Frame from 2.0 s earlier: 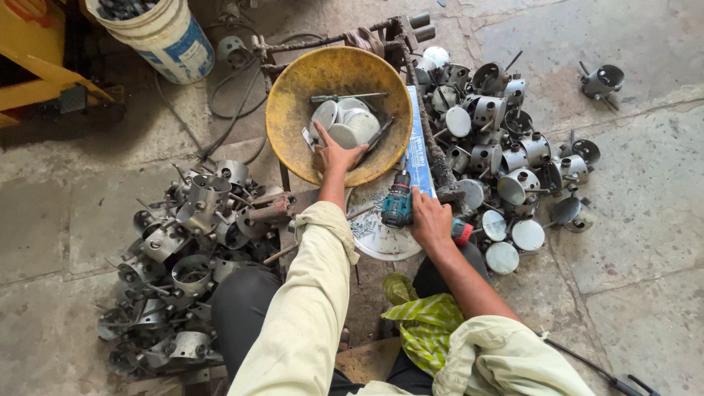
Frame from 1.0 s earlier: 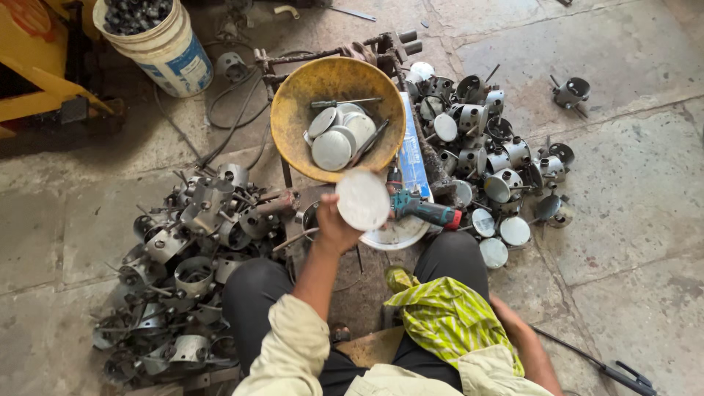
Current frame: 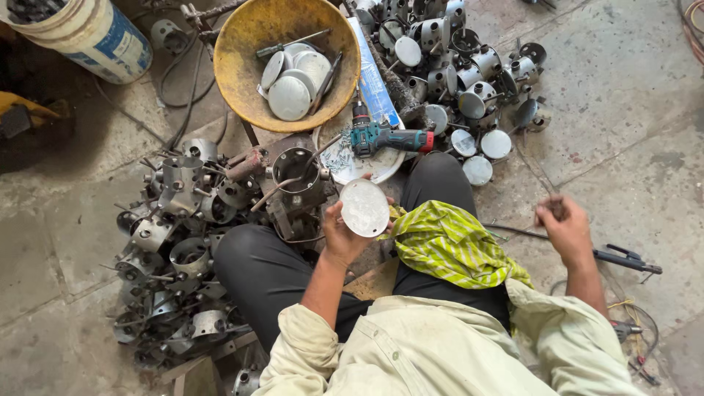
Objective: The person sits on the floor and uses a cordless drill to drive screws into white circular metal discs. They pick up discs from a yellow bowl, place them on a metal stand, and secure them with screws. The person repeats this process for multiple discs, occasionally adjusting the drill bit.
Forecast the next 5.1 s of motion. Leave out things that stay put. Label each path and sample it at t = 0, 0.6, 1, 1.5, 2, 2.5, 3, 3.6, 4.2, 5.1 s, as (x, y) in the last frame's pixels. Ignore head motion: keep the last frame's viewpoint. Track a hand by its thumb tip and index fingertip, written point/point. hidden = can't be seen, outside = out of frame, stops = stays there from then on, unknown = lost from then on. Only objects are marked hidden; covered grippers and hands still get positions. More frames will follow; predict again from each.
teal cordless drill: (381, 136) (381, 136) (381, 136) (381, 136) (381, 136) (381, 136) (381, 136) (371, 142) (381, 120) (347, 206)
white metal disc: (364, 208) (339, 212) (357, 216) (360, 217) (364, 217) (340, 209) (302, 177) (306, 172) (307, 171) (315, 179)
green striped cloth: (453, 245) (388, 201) (423, 228) (426, 228) (397, 224) (368, 234) (473, 252) (412, 260) stops
left hand: (335, 203)/(370, 175) (304, 208)/(336, 186) (331, 205)/(356, 193) (337, 207)/(364, 199) (335, 202)/(346, 212) (320, 207)/(328, 204) (279, 171)/(272, 171) (320, 189)/(276, 147) (302, 173)/(272, 160) (310, 189)/(279, 172)
right hand: (540, 210)/(543, 204) (398, 191)/(395, 186) (380, 231)/(360, 209) (383, 226)/(366, 200) (398, 204)/(394, 197) (397, 267)/(376, 268) (531, 231)/(523, 199) (388, 170)/(378, 116) (379, 137)/(391, 103) (346, 231)/(340, 211)

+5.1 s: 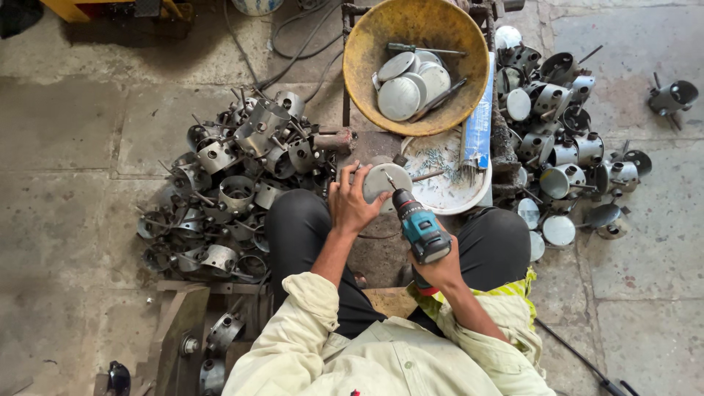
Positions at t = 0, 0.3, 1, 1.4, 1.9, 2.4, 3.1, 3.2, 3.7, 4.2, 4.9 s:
teal cordless drill: (421, 230) (411, 221) (400, 211) (393, 143) (388, 119) (383, 119) (518, 177) (548, 223) (552, 280) (521, 288) (507, 325)
white metal disc: (386, 186) (386, 185) (387, 182) (386, 169) (385, 164) (384, 164) (384, 168) (383, 167) (385, 176) stops
small screw: hidden hidden hidden hidden hidden hidden hidden hidden hidden (436, 202) (441, 232)
left hand: (389, 196)/(369, 168) (386, 195)/(370, 167) (388, 194)/(370, 166) (388, 171)/(367, 151) (386, 165)/(363, 148) (386, 166)/(364, 149) (386, 169)/(366, 143) (407, 185)/(403, 171) (448, 205)/(451, 204) (431, 197)/(435, 191) (436, 232)/(437, 221)
right hand: (408, 252)/(411, 230) (404, 244)/(410, 218) (405, 234)/(412, 211) (410, 166)/(414, 151) (411, 140)/(410, 137) (412, 142)/(413, 140) (510, 200)/(493, 172) (537, 240)/(518, 209) (527, 287)/(511, 260) (488, 304)/(474, 265) (474, 338)/(462, 284)

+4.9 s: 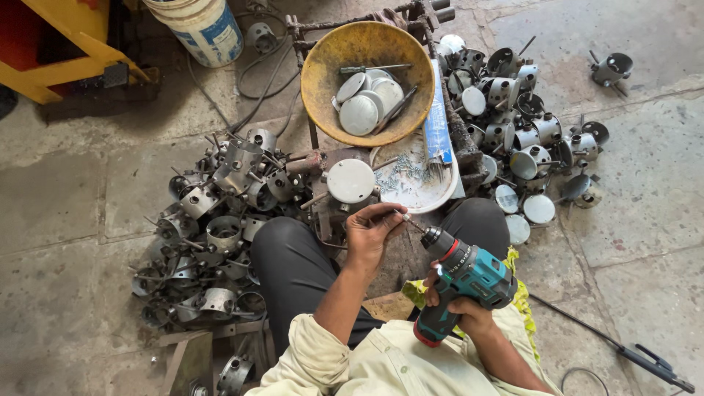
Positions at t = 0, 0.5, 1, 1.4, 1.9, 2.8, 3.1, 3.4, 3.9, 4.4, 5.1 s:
teal cordless drill: (464, 280) (471, 256) (436, 172) (423, 164) (432, 171) (432, 171) (432, 171) (432, 171) (432, 171) (424, 171) (444, 162)
long metal hand file: (395, 110) (395, 110) (395, 110) (395, 110) (401, 102) (399, 161) (396, 190) (416, 205) (415, 147) (361, 63) (361, 63)
small screw: (403, 216) (392, 214) (365, 221) (366, 208) (360, 190) (347, 194) (362, 195) (370, 200) (361, 205) (349, 209) (352, 210)
left hand: (398, 216)/(397, 206) (393, 213)/(393, 208) (362, 226)/(366, 213) (361, 211)/(362, 205) (358, 192)/(358, 185) (347, 197)/(344, 190) (362, 200)/(359, 192) (368, 207)/(366, 198) (359, 211)/(357, 204) (350, 214)/(347, 212) (348, 213)/(350, 208)
right hand: (454, 309)/(436, 262) (446, 275)/(448, 250) (444, 179)/(436, 149) (432, 189)/(426, 152) (408, 116)/(402, 106) (404, 182)/(407, 174) (402, 207)/(405, 201) (415, 210)/(421, 205) (411, 148)/(411, 146) (433, 190)/(431, 151) (443, 189)/(449, 159)

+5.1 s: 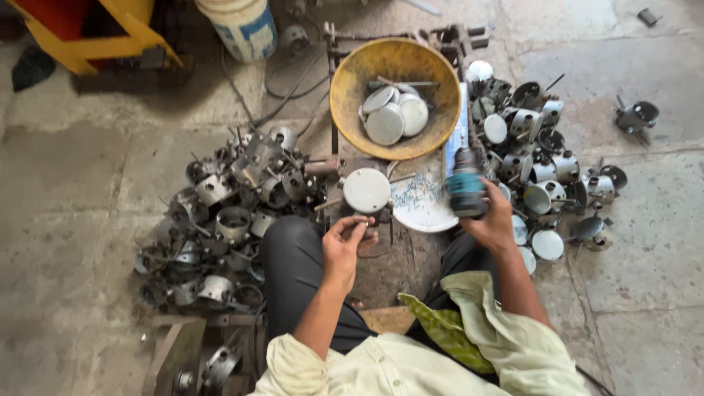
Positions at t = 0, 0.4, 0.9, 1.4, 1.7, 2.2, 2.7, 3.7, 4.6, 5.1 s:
teal cordless drill: (466, 189) (447, 268) (434, 276) (436, 279) (441, 270) (453, 243) (434, 252) (417, 236) (389, 169) (389, 175)
white metal disc: (366, 190) (366, 190) (366, 190) (366, 190) (366, 190) (376, 181) (382, 190) (380, 187) (371, 178) (371, 178)
steel cylindrical housing with rods: (366, 211) (366, 211) (366, 211) (366, 211) (366, 211) (380, 203) (383, 210) (383, 208) (377, 200) (379, 201)
small screw: (366, 222) (377, 214) (387, 223) (390, 223) (388, 214) (401, 197) (394, 216) (385, 210) hidden hidden
left hand: (362, 224)/(365, 220) (373, 218)/(378, 216) (377, 218)/(381, 217) (384, 219)/(388, 219) (385, 217)/(393, 220) (376, 215)/(359, 160) (374, 219)/(364, 168) (375, 216)/(360, 164) (375, 208)/(354, 157) (375, 209)/(356, 158)
right hand: (459, 214)/(469, 185) (427, 285)/(425, 260) (418, 293)/(413, 269) (415, 291)/(415, 275) (423, 285)/(423, 268) (440, 262)/(438, 249) (428, 279)/(434, 270) (426, 262)/(423, 246) (418, 187)/(424, 168) (419, 182)/(421, 167)

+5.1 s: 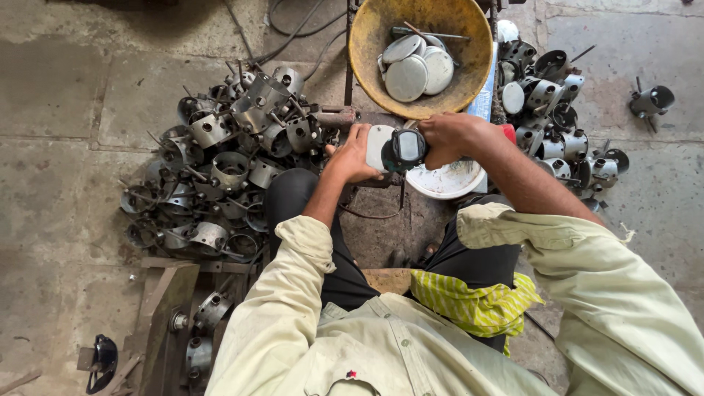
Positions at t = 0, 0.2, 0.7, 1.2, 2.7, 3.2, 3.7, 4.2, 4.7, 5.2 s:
teal cordless drill: (407, 148) (407, 148) (403, 141) (405, 142) (445, 103) (424, 113) (410, 111) (416, 105) (397, 97) (397, 104)
left hand: (379, 181)/(366, 123) (379, 181)/(367, 122) (380, 180)/(366, 121) (380, 180)/(366, 122) (387, 178)/(367, 118) (388, 174)/(368, 118) (390, 175)/(368, 119) (388, 177)/(376, 119) (392, 174)/(377, 119) (390, 180)/(373, 126)
right hand: (434, 158)/(436, 143) (434, 157)/(431, 139) (435, 153)/(432, 142) (434, 154)/(434, 138) (449, 132)/(447, 113) (427, 138)/(424, 117) (428, 132)/(427, 114) (429, 130)/(428, 111) (424, 114)/(424, 113) (427, 125)/(428, 122)

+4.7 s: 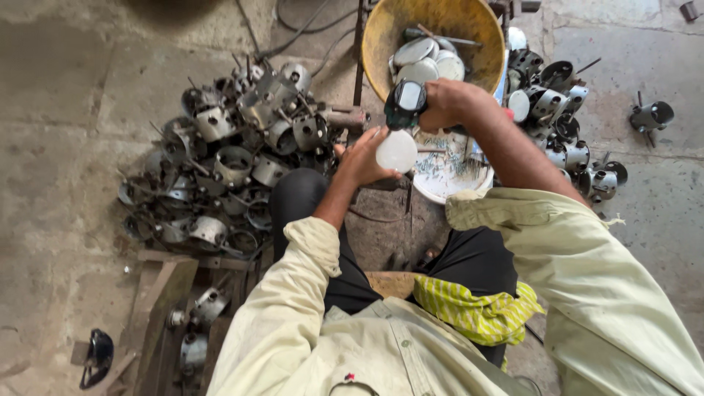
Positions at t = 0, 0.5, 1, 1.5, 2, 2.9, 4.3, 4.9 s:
teal cordless drill: (408, 105) (409, 112) (407, 114) (402, 114) (490, 159) (501, 263) (503, 233) (483, 282)
white metal disc: (396, 152) (396, 162) (395, 163) (393, 164) (393, 165) hidden (623, 99) hidden
steel cylindrical housing with rods: (395, 174) (394, 183) (393, 184) (391, 185) (393, 186) hidden (620, 100) hidden
left hand: (399, 181)/(386, 125) (397, 187)/(382, 133) (397, 189)/(383, 136) (396, 190)/(384, 141) (392, 196)/(377, 140) (497, 191)/(519, 140) (375, 288)/(381, 279) (309, 101)/(307, 79)
right hand: (434, 123)/(434, 122) (438, 135)/(439, 131) (436, 134)/(435, 131) (434, 136)/(434, 130) (493, 193)/(488, 173) (494, 282)/(512, 254) (486, 248)/(520, 224) (488, 307)/(498, 256)

